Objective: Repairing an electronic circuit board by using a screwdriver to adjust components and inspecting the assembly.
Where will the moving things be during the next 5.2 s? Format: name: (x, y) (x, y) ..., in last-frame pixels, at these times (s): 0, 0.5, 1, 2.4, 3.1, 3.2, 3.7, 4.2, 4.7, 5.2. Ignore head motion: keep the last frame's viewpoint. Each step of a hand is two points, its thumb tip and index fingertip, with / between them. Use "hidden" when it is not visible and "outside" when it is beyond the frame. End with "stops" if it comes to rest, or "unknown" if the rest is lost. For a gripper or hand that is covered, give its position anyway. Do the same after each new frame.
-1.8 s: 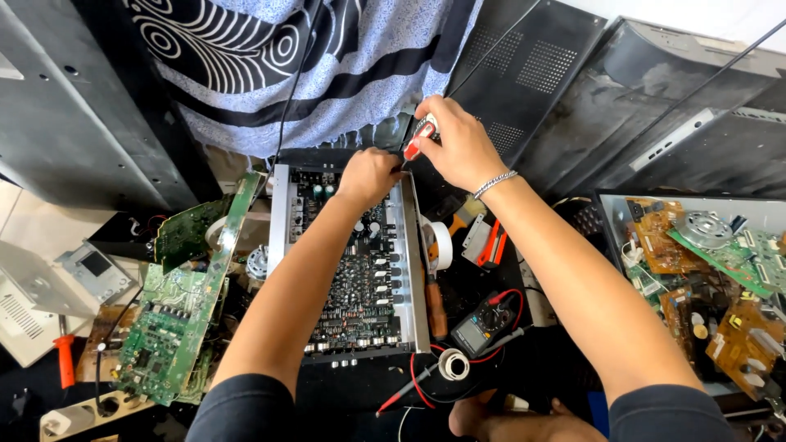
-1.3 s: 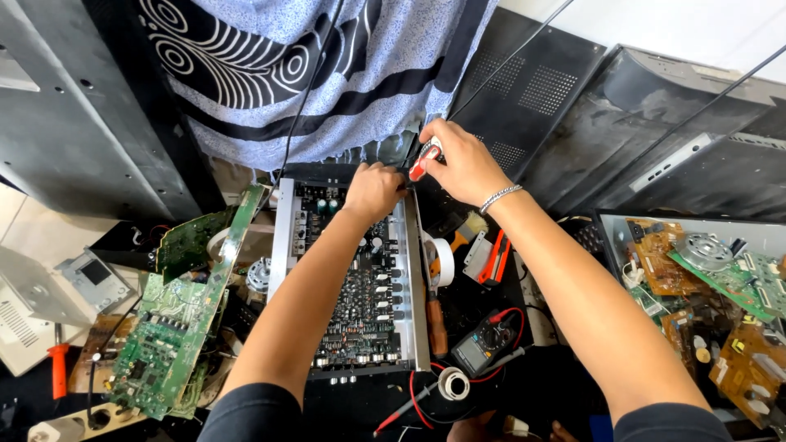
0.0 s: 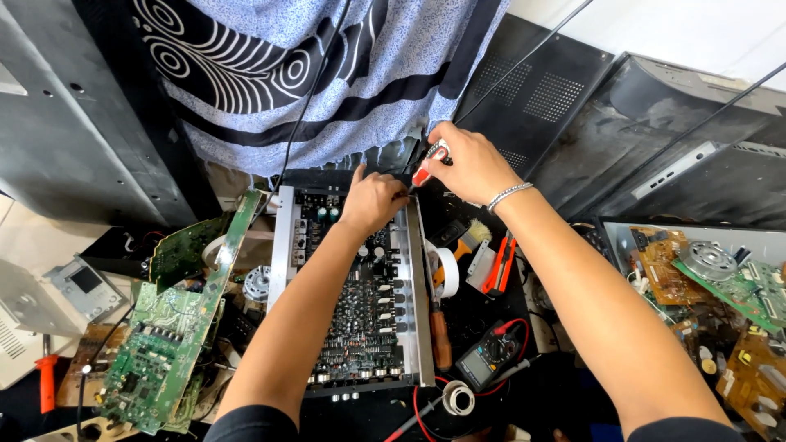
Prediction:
red and white screwdriver: (426, 169) (417, 168) (424, 167) (414, 166) (416, 165) (416, 167) (420, 167) (419, 167) (416, 176) (458, 242)
left hand: (407, 203)/(402, 194) (357, 195)/(355, 192) (359, 194)/(356, 191) (358, 195)/(356, 194) (411, 193)/(405, 186) (411, 192)/(401, 192) (413, 189)/(403, 191) (414, 187)/(400, 187) (414, 197)/(397, 191) (432, 218)/(425, 214)
right hand: (428, 167)/(435, 149) (414, 137)/(426, 144) (418, 138)/(441, 142) (405, 154)/(416, 143) (419, 160)/(415, 138) (409, 153)/(413, 137) (426, 156)/(418, 138) (404, 137)/(420, 119) (400, 151)/(416, 143) (463, 252)/(458, 224)

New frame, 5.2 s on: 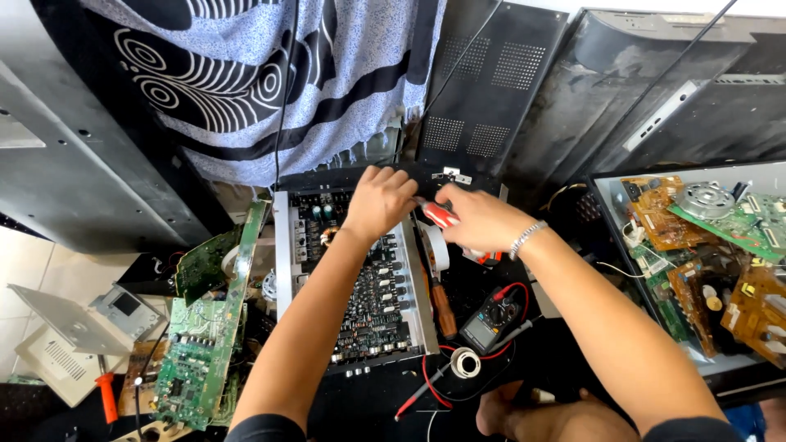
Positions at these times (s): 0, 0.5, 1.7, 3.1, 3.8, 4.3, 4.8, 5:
red and white screwdriver: (440, 216) (516, 261) (500, 274) (499, 281) (498, 283) (537, 264) (541, 261) (529, 266)
left hand: (416, 198)/(409, 196) (382, 202)/(380, 199) (386, 198)/(387, 198) (379, 205)/(381, 205) (385, 203)/(387, 202) (436, 177)/(435, 183) (386, 177)/(376, 168) (291, 238)/(272, 230)
right hand: (444, 225)/(438, 200) (513, 267)/(509, 232) (498, 287)/(489, 254) (498, 294)/(487, 263) (498, 296)/(486, 266) (533, 271)/(529, 236) (536, 271)/(535, 234) (527, 273)/(523, 237)

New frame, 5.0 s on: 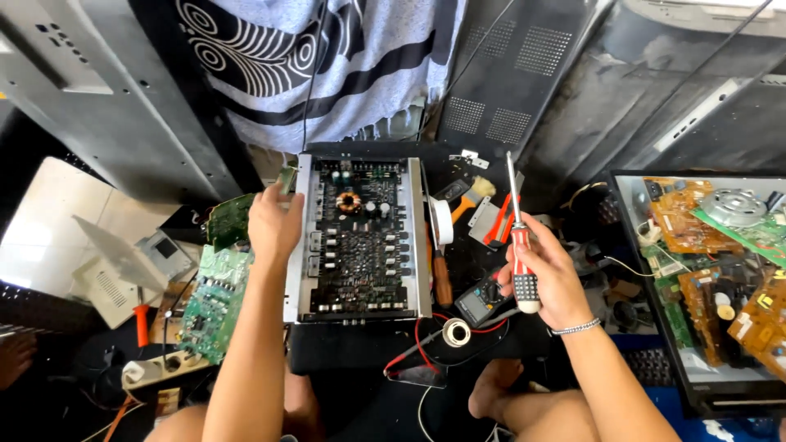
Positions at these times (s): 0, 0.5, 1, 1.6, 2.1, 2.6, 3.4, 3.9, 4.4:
red and white screwdriver: (519, 241) (482, 274) (452, 323) (438, 311) (435, 308) (410, 296) (417, 292) (402, 295) (418, 286)
left hand: (305, 193)/(289, 186) (314, 234)/(297, 215) (313, 242)/(297, 222) (313, 241)/(297, 221) (312, 241)/(295, 222) (313, 240)/(295, 220) (312, 240)/(296, 220) (314, 244)/(299, 224) (314, 250)/(301, 226)
right hand: (516, 246)/(519, 214) (479, 281)/(474, 254) (454, 335)/(437, 319) (453, 323)/(444, 317) (453, 325)/(441, 315) (415, 301)/(413, 285) (425, 277)/(445, 293) (410, 286)/(423, 288) (424, 287)/(439, 305)

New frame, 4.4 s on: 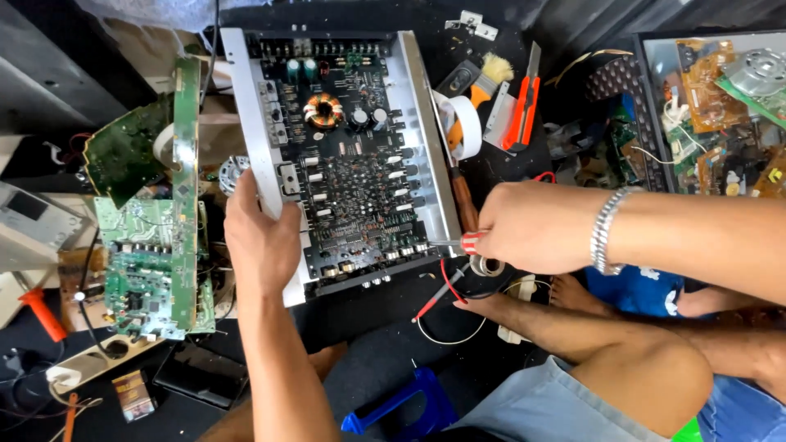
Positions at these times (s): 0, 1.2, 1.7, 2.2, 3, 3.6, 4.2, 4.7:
red and white screwdriver: (472, 243) (520, 269) (484, 255) (466, 227) (511, 265) (636, 276) (702, 280) (708, 277)
left hand: (297, 206)/(263, 171) (480, 253)/(446, 254) (456, 246)/(434, 246) (436, 259)/(443, 244) (405, 240)/(404, 230) (424, 235)/(417, 239) (465, 38)/(463, 24) (461, 19)/(466, 20)
right hand: (483, 245)/(507, 266) (561, 253)/(533, 209) (512, 275)/(453, 231) (455, 252)/(448, 219) (474, 258)/(485, 245) (590, 251)/(611, 241) (679, 264)/(676, 253) (671, 263)/(700, 254)

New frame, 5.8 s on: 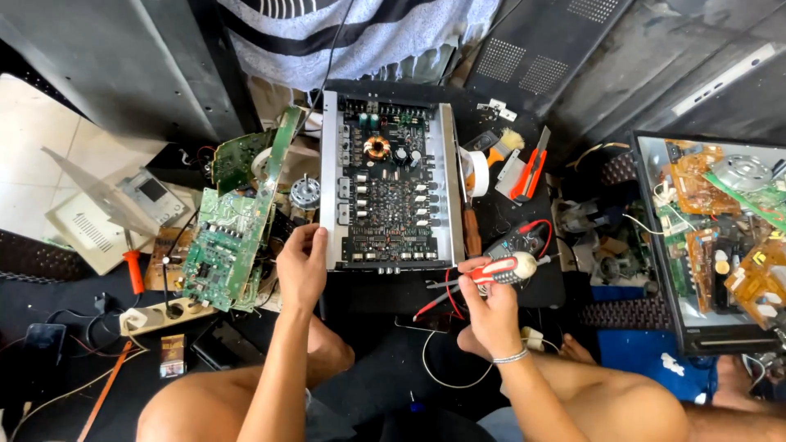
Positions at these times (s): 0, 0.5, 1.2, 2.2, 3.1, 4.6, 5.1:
red and white screwdriver: (491, 271) (524, 276) (497, 257) (486, 252) (489, 256) (480, 245) (499, 249)
left hand: (322, 230)/(321, 229) (324, 229)/(323, 226) (324, 228)/(324, 226) (325, 230)/(320, 224) (447, 262)/(454, 261) (450, 252)/(459, 246) (461, 267)/(459, 265)
right hand: (468, 276)/(471, 265) (497, 274)/(520, 259) (475, 261)/(487, 245) (471, 266)/(476, 245) (466, 264)/(476, 247) (461, 257)/(478, 244) (484, 262)/(508, 215)

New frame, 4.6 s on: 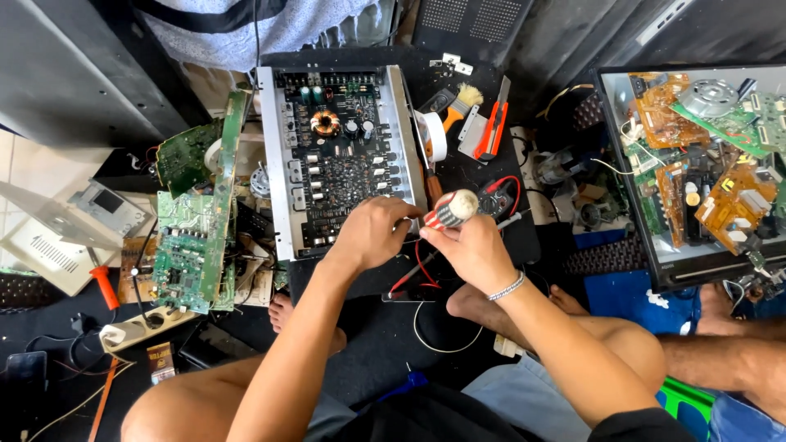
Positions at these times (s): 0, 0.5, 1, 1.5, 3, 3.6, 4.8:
red and white screwdriver: (440, 215) (451, 217) (439, 220) (436, 220) (438, 216) (445, 216) (616, 258)
left hand: (412, 226)/(420, 218) (427, 239)/(425, 237) (295, 187)/(263, 165) (297, 186)/(259, 161) (423, 236)/(413, 231) (389, 220)/(392, 214) (444, 62)/(439, 58)
right hand: (421, 230)/(438, 214) (437, 233)/(458, 180) (443, 226)/(460, 215) (444, 228)/(447, 201) (421, 239)/(428, 209) (429, 229)/(428, 221) (574, 240)/(587, 237)

